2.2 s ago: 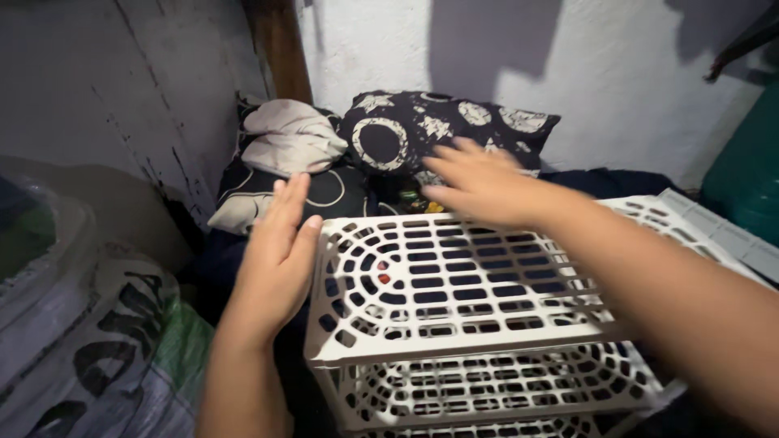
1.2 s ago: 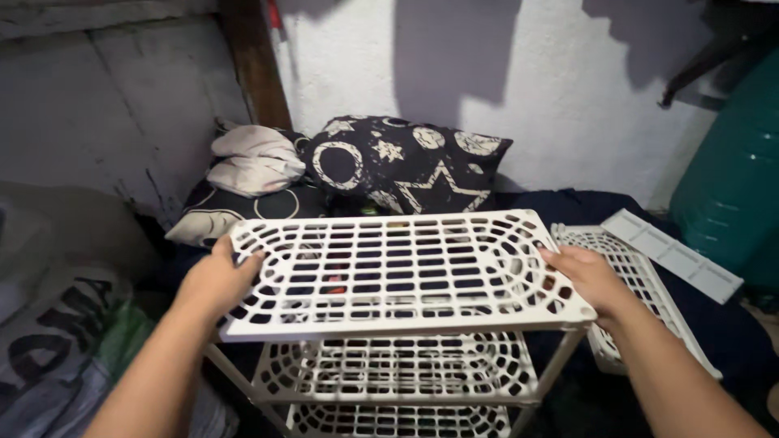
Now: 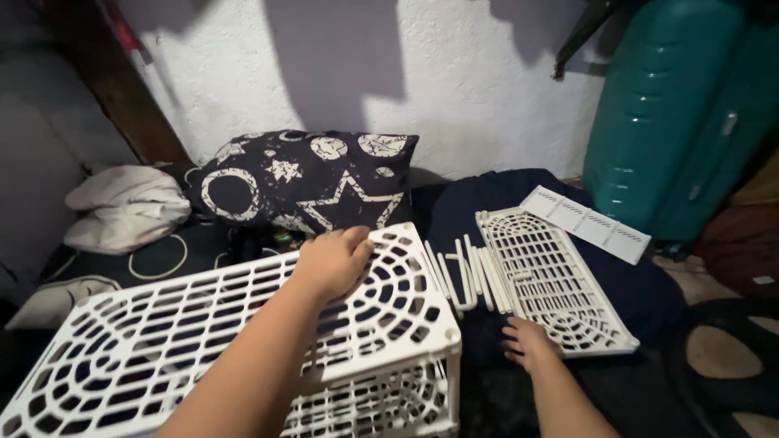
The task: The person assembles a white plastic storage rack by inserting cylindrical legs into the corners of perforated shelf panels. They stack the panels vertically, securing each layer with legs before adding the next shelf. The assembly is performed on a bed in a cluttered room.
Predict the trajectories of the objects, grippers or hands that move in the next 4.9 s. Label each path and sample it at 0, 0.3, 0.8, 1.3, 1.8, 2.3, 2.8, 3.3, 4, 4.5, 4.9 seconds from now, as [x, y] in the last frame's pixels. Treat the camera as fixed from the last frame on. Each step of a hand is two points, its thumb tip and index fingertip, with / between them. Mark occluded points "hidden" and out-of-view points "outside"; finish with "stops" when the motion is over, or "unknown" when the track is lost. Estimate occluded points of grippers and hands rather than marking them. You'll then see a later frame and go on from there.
white plastic tiered rack: [237, 335] [247, 348] [252, 343] [246, 338] [221, 354] [220, 357] [218, 358] [222, 350] [217, 350] [219, 351] [213, 348]
white plastic tube leg: [499, 277] [499, 277] [497, 274] [487, 245] [404, 177] [363, 190] [363, 182] [370, 169] stops
white plastic tube leg: [492, 280] [492, 280] [492, 280] [492, 280] [492, 280] hidden hidden hidden [498, 292] [477, 263] [464, 267]
left hand: [370, 241]/[366, 232] [355, 239]/[348, 266] [352, 231]/[344, 259] [360, 233]/[355, 240] [378, 255]/[383, 243] [383, 256]/[388, 243] [381, 256]/[386, 243] [368, 250]/[374, 241] [362, 242]/[367, 240] [367, 246]/[367, 244] [365, 246]/[359, 256]
right hand: [513, 320]/[509, 321] [484, 317]/[490, 311] [492, 312]/[501, 317] [502, 249]/[511, 246] [436, 104]/[421, 110] [360, 116]/[354, 136] [360, 128]/[357, 154] [474, 282]/[476, 286] [495, 340]/[492, 338] [489, 235]/[487, 234] [524, 175]/[482, 198]

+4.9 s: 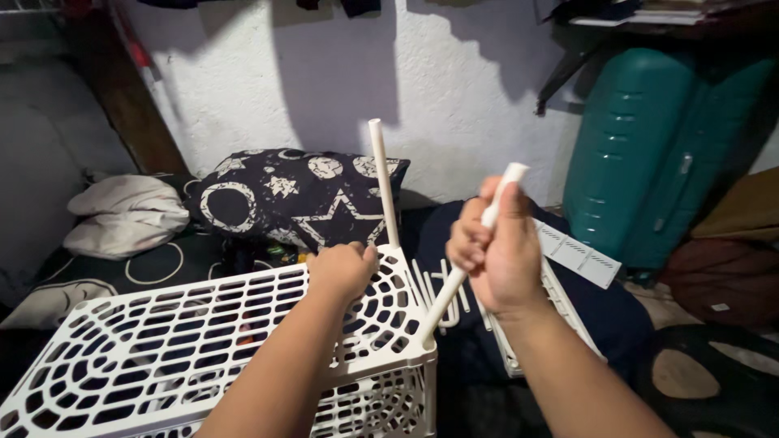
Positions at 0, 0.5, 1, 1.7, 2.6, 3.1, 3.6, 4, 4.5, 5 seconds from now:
white plastic tiered rack: [225, 341] [225, 341] [232, 346] [238, 338] [240, 334] [267, 323] [300, 314] [287, 316] [274, 319] [282, 313]
white plastic tube leg: [469, 258] [430, 277] [456, 284] stops
white plastic tube leg: [463, 279] [463, 279] [463, 279] [463, 279] [465, 306] [503, 198] [24, 317] outside outside outside
left hand: [371, 249]/[364, 259] [373, 251]/[361, 259] [369, 252]/[364, 256] [356, 261]/[353, 266] [361, 239]/[348, 244] [195, 332]/[192, 307] [70, 381]/[111, 351] [41, 391]/[92, 351] [58, 397]/[86, 358] [57, 374]/[91, 360]
right hand: [520, 182]/[485, 201] [423, 217]/[414, 247] [472, 298]/[470, 306] [445, 343]/[452, 343] [474, 309]/[483, 307] [452, 242]/[464, 231] outside outside outside outside

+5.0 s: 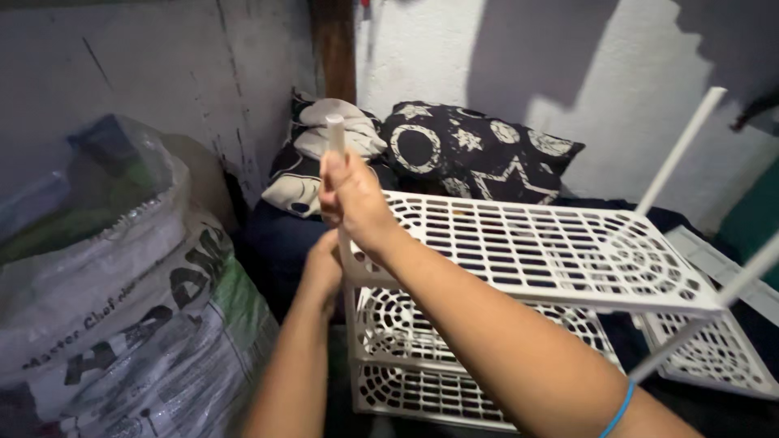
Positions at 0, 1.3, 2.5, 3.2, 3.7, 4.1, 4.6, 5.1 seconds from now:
white plastic tiered rack: [517, 246] [473, 239] [477, 232] [473, 244] [475, 246] [469, 242] [471, 240] [508, 246]
white plastic tube leg: [341, 197] hidden [355, 225] stops
white plastic tube leg: [647, 295] [647, 295] [638, 308] [655, 346] [628, 399] [642, 398] [681, 368] [747, 316]
left hand: [343, 230]/[359, 229] [561, 226]/[549, 217] [548, 216]/[535, 205] [552, 225]/[541, 212] [553, 225]/[542, 213] [553, 227]/[543, 213] [552, 224]/[543, 212] [575, 224]/[571, 212]
right hand: [333, 167]/[325, 183] [608, 327]/[599, 329] [592, 366]/[593, 366] [620, 377]/[621, 367] [567, 417]/[562, 396] [600, 412]/[594, 407] [609, 398]/[608, 395] [689, 337]/[690, 335]

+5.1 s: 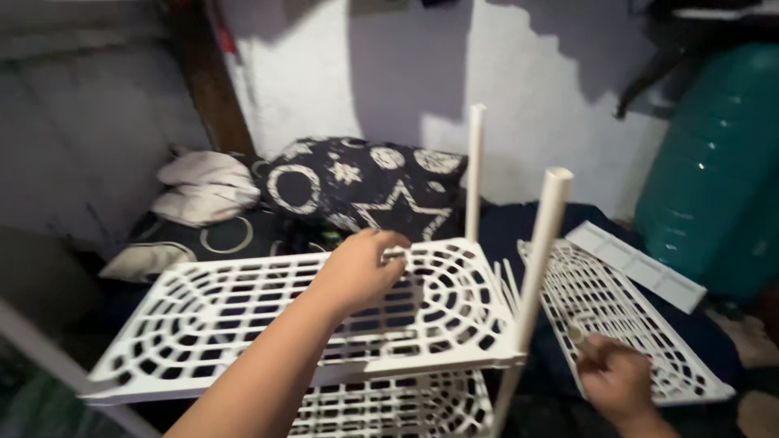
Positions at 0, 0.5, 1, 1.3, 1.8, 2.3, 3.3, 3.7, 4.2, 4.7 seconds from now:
white plastic tiered rack: [310, 310] [310, 310] [317, 335] [302, 337] [271, 352] [271, 352] [309, 340] [310, 331] [313, 323] [313, 317]
white plastic tube leg: [584, 344] [189, 292] [137, 227] [144, 213] [133, 220] outside hidden hidden hidden hidden
white perforated shelf panel: [615, 319] [615, 319] [615, 319] [615, 319] [615, 319] [615, 319] [615, 319] [615, 319] [624, 344] [613, 335]
left hand: [401, 262]/[402, 246] outside [189, 338]/[194, 306] [196, 339]/[204, 305] [163, 327]/[165, 307] [132, 336]/[131, 327] [438, 292]/[426, 272] [438, 284]/[419, 272] [433, 282]/[429, 270] [433, 280]/[430, 267]
right hand: [585, 351]/[587, 346] [245, 286]/[256, 294] [180, 229]/[174, 221] [178, 210]/[173, 208] [171, 248]/[176, 234] [258, 325]/[249, 280] [609, 398]/[604, 396] [599, 392]/[591, 387] [553, 413]/[562, 395] [534, 367]/[541, 352]

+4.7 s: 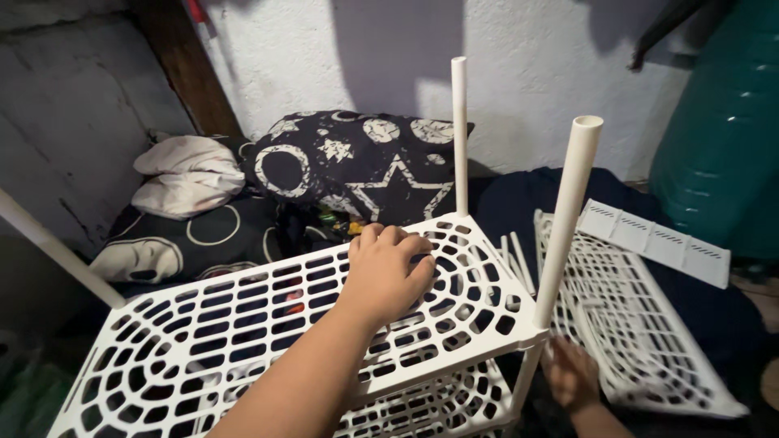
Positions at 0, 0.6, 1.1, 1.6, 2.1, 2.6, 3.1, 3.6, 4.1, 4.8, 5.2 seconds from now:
white plastic tiered rack: [298, 322] outside stops
white perforated shelf panel: [627, 316] [630, 80] outside outside outside [262, 152] [146, 199] [3, 307] [62, 306] [62, 304] outside
left hand: [431, 265]/[427, 250] [377, 186]/[373, 160] outside outside outside/[191, 33] [74, 224]/[91, 260] outside outside outside outside outside
right hand: [538, 342]/[545, 325] [777, 108]/outside unknown

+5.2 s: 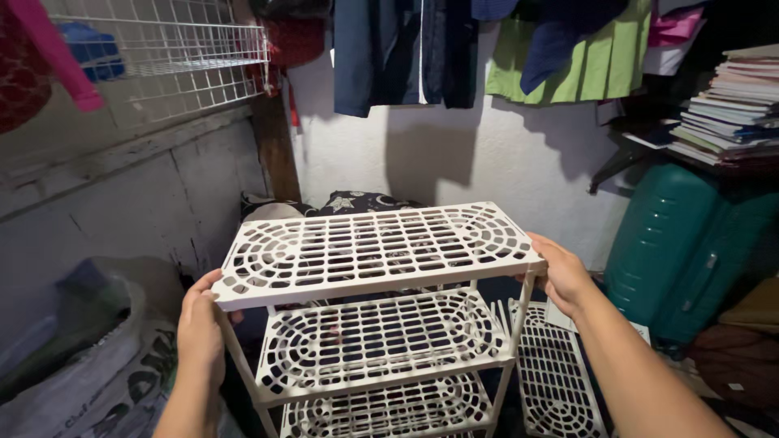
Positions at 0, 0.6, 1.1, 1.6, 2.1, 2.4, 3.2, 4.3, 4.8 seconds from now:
white perforated shelf panel: [377, 249] [378, 248] [376, 250] [375, 252] [380, 242] [369, 241] [377, 265] [393, 274] [404, 269]
left hand: [209, 295]/[222, 273] [206, 291]/[223, 273] [211, 292]/[226, 274] [209, 292]/[224, 276] [318, 252]/[318, 228] [407, 212]/[406, 193] [465, 213]/[466, 213] [284, 201]/[299, 192] [277, 260]/[276, 248]
right hand: [536, 242]/[517, 236] [535, 240]/[517, 233] [533, 241]/[514, 234] [535, 247]/[515, 240] [530, 211]/[542, 190] [497, 218]/[502, 204] [481, 233]/[470, 237] [420, 211]/[419, 195] [262, 228]/[256, 228]

